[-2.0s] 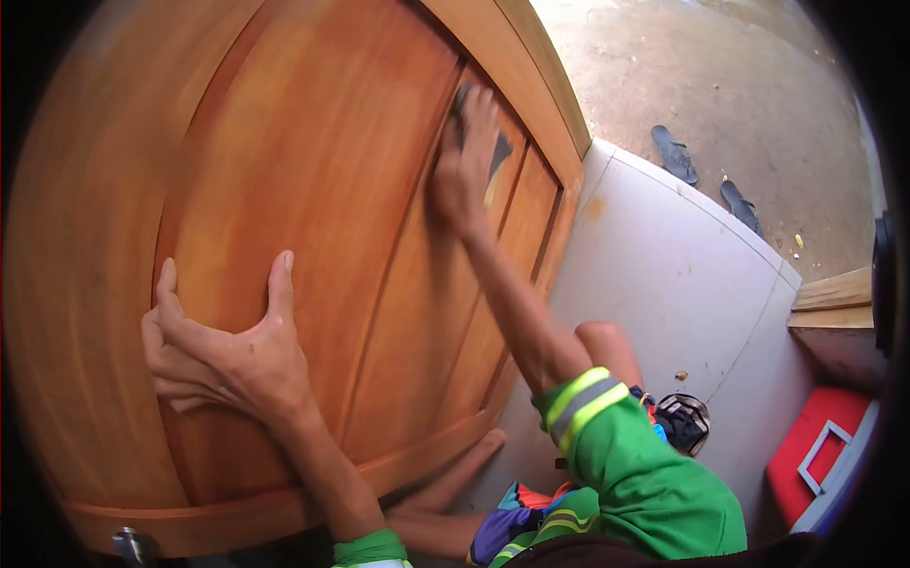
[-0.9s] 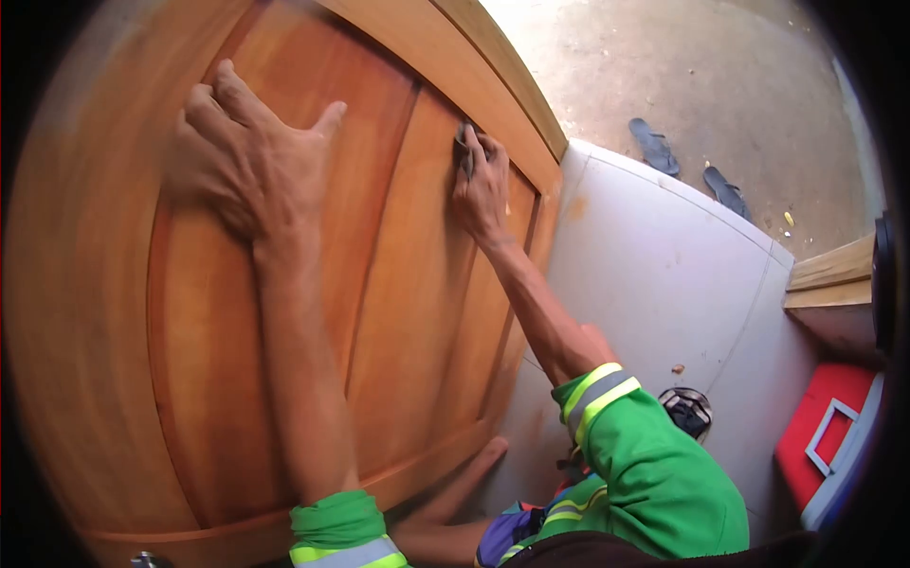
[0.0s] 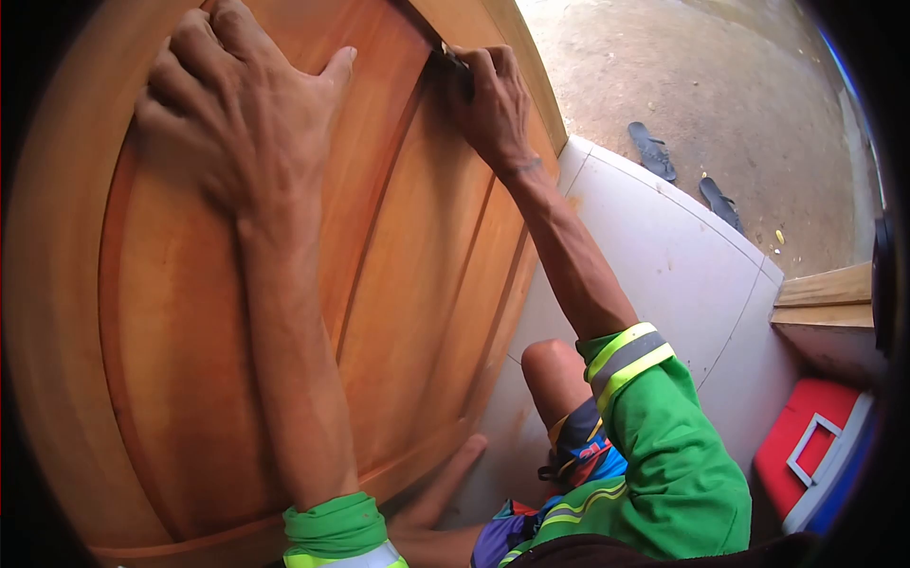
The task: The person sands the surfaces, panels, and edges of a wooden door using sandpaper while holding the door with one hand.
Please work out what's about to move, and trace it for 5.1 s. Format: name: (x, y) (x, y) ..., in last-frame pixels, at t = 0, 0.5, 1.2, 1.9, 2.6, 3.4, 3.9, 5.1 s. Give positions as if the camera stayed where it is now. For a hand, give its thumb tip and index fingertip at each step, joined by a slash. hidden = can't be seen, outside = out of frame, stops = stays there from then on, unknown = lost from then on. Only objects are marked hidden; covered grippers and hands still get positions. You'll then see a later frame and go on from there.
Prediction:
dark gray sandpaper: (458, 71) (444, 70) (510, 156) (451, 76) (488, 165) (428, 248) (454, 131) (478, 129)
left hand: (331, 52)/outside (275, 65)/(211, 14) (266, 64)/(212, 19) (271, 58)/(213, 19) (310, 40)/outside (301, 48)/outside (301, 70)/(216, 6) (311, 63)/outside
right hand: (453, 76)/(453, 49) (462, 85)/(450, 65) (514, 156)/(505, 138) (463, 85)/(455, 69) (479, 162)/(499, 154) (397, 271)/(381, 224) (433, 174)/(434, 107) (463, 149)/(466, 95)

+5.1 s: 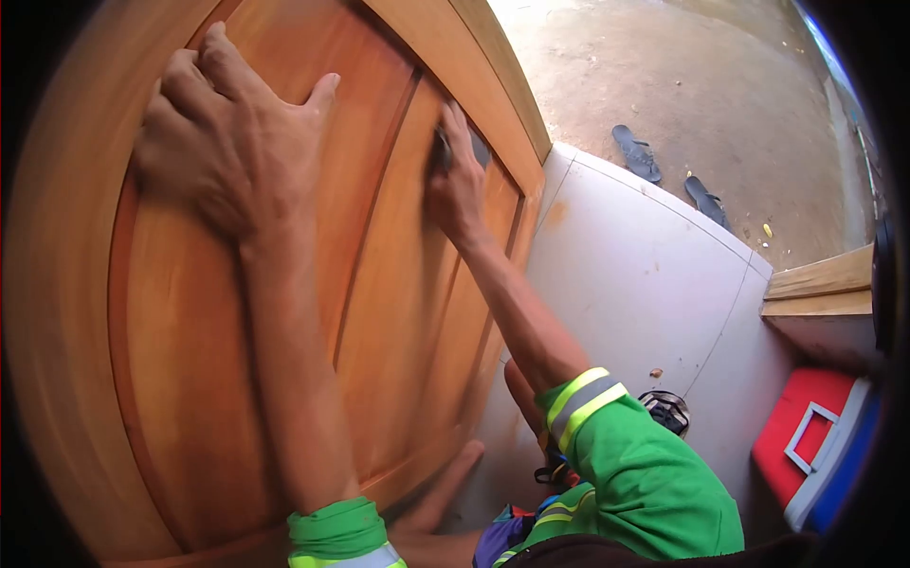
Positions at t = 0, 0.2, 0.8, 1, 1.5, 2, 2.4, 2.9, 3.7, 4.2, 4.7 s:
dark gray sandpaper: (462, 146) (458, 220) (449, 239) (441, 190) (411, 255) (434, 293) (467, 275) (488, 179) (480, 222) (440, 153) (413, 345)
left hand: (299, 92)/(207, 31) (296, 94)/(207, 32) (292, 87)/(205, 28) (298, 87)/(211, 25) (307, 87)/(209, 24) (305, 83)/(215, 20) (303, 80)/(219, 21) (308, 78)/(231, 23) (296, 75)/(225, 28) unknown
right hand: (448, 166)/(449, 113) (438, 225)/(429, 174) (424, 259)/(425, 207) (414, 215)/(412, 153) (379, 283)/(375, 213) (408, 327)/(398, 293) (444, 292)/(444, 253) (469, 207)/(474, 162) (457, 225)/(470, 179) (410, 174)/(400, 114) (383, 353)/(370, 311)

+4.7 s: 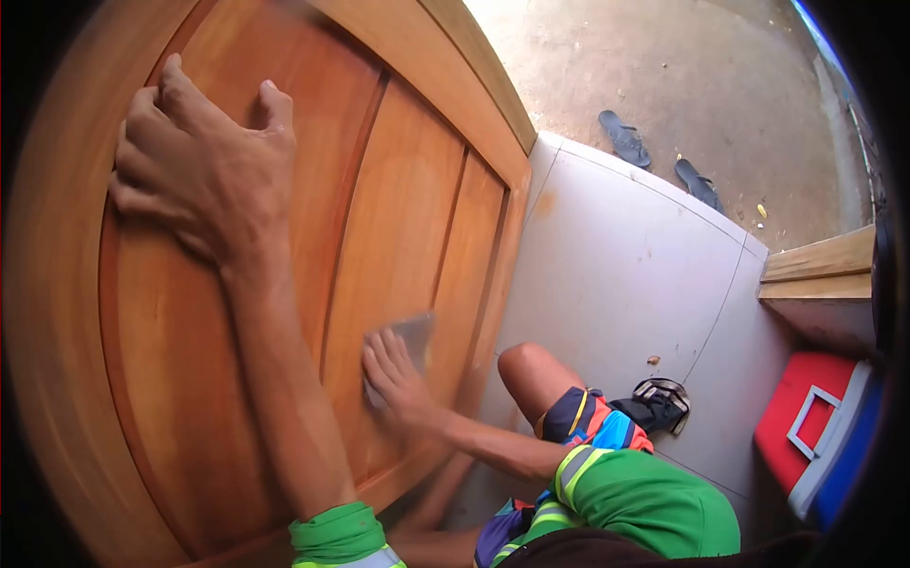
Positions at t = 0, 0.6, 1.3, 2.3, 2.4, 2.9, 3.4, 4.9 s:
dark gray sandpaper: (402, 348) (456, 225) (459, 263) (370, 354) (379, 389) (438, 326) (447, 229) (410, 155)
right hand: (374, 357)/(358, 317) (417, 225)/(432, 190) (427, 263)/(437, 226) (335, 387)/(320, 344) (345, 407)/(327, 382) (406, 337)/(411, 302) (411, 218)/(426, 177) (380, 170)/(385, 118)

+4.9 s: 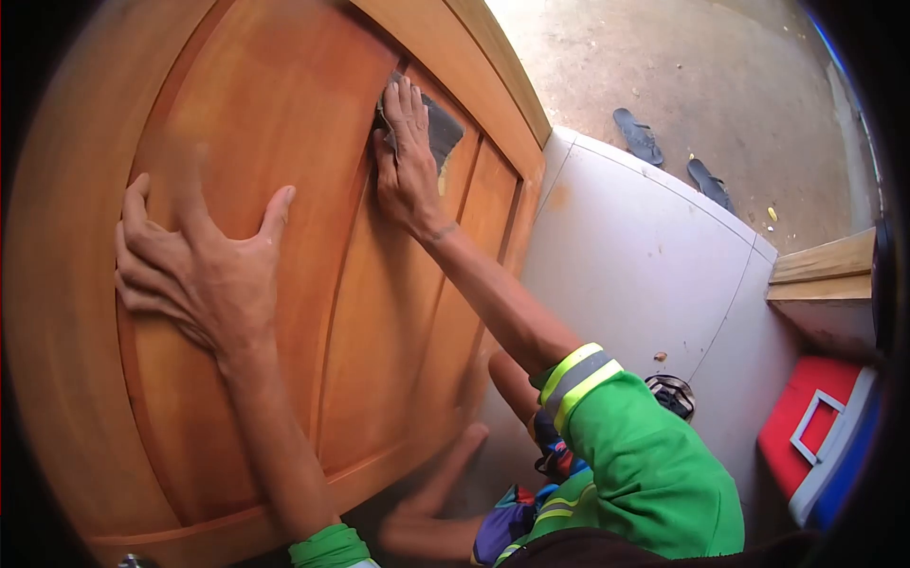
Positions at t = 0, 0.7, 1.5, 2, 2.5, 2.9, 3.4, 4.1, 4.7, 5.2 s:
dark gray sandpaper: (427, 133) (464, 185) (461, 161) (445, 227) (394, 284) (397, 300) (477, 180) (626, 302) (565, 221) (407, 200)
left hand: (277, 210)/(194, 162) (239, 220)/(184, 173) (265, 206)/(207, 169) (253, 173)/(210, 148) (250, 174)/(211, 153) (251, 192)/(200, 165) (237, 174)/(200, 162) (453, 201)/(451, 154) (403, 265)/(395, 213) (374, 411)/(331, 370)
right hand: (397, 147)/(404, 98) (432, 175)/(445, 140) (418, 180)/(438, 142) (401, 248)/(419, 210) (352, 329)/(350, 283) (365, 352)/(358, 306) (446, 179)/(458, 138) (628, 294)/(625, 281) (554, 245)/(566, 200) (365, 264)/(364, 217)

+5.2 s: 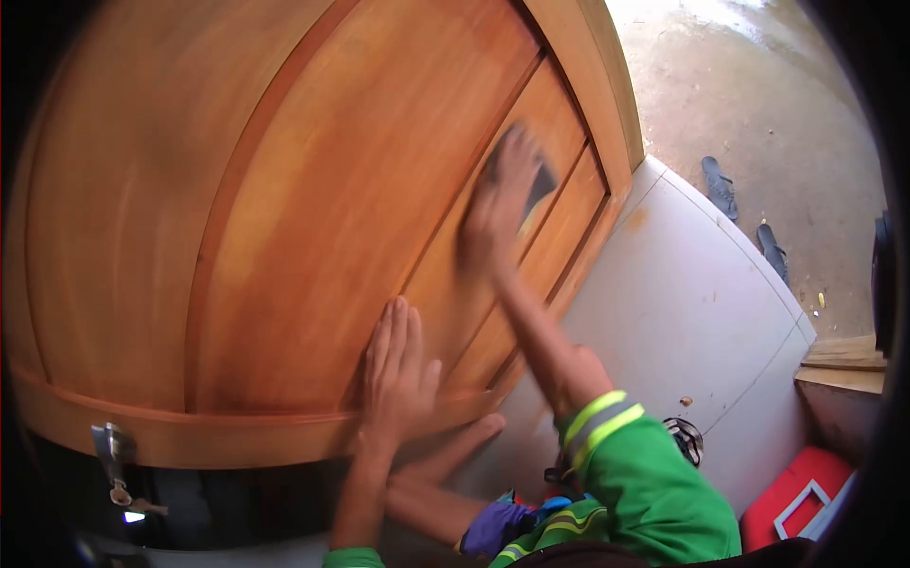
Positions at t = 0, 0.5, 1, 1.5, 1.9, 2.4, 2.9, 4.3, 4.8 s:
dark gray sandpaper: (525, 177) (449, 332) (450, 317) (479, 232) (494, 236) (476, 345) (500, 333) (534, 235) (569, 132)
left hand: (435, 365)/(407, 313) (447, 381)/(402, 306) (380, 367)/(338, 339) (347, 283)/(223, 241) (384, 265)/(280, 190) (378, 251)/(280, 180) (342, 222)/(265, 201) (299, 223)/(240, 199) (279, 238)/(225, 211)
right hand: (469, 224)/(482, 181) (406, 337)/(407, 300) (413, 347)/(401, 314) (427, 273)/(448, 218) (434, 271)/(463, 223) (443, 367)/(459, 333) (461, 347)/(478, 311) (490, 245)/(513, 207) (525, 140)/(552, 106)

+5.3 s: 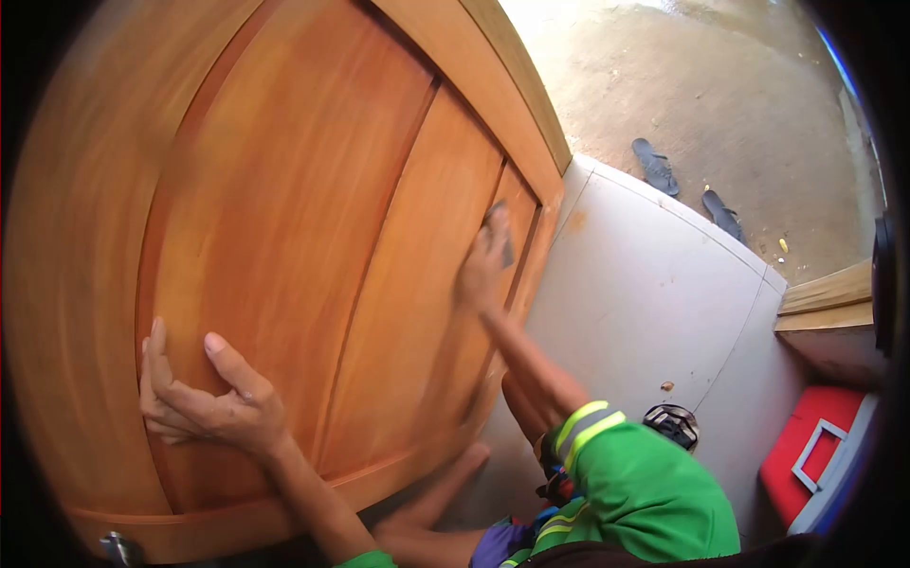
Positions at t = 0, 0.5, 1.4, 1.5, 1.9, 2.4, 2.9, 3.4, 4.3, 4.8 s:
dark gray sandpaper: (500, 236) (460, 165) (433, 322) (486, 274) (461, 280) (352, 329) (255, 314) (222, 306) (336, 440) (336, 422)
left hand: (197, 332)/(156, 326) (204, 329)/(159, 332) (218, 328)/(173, 326) (224, 330)/(178, 331) (213, 338)/(179, 332) (201, 332)/(175, 329) (213, 329)/(191, 329) (227, 311)/(215, 328) (355, 434)/(354, 449) (336, 393)/(327, 419)
right hand: (482, 228)/(495, 208) (445, 201)/(455, 150) (416, 367)/(398, 344) (461, 295)/(467, 261) (469, 296)/(456, 275) (345, 309)/(348, 292) (254, 300)/(244, 289) (195, 251)/(158, 256) (173, 269)/(164, 261) (193, 322)/(173, 293)

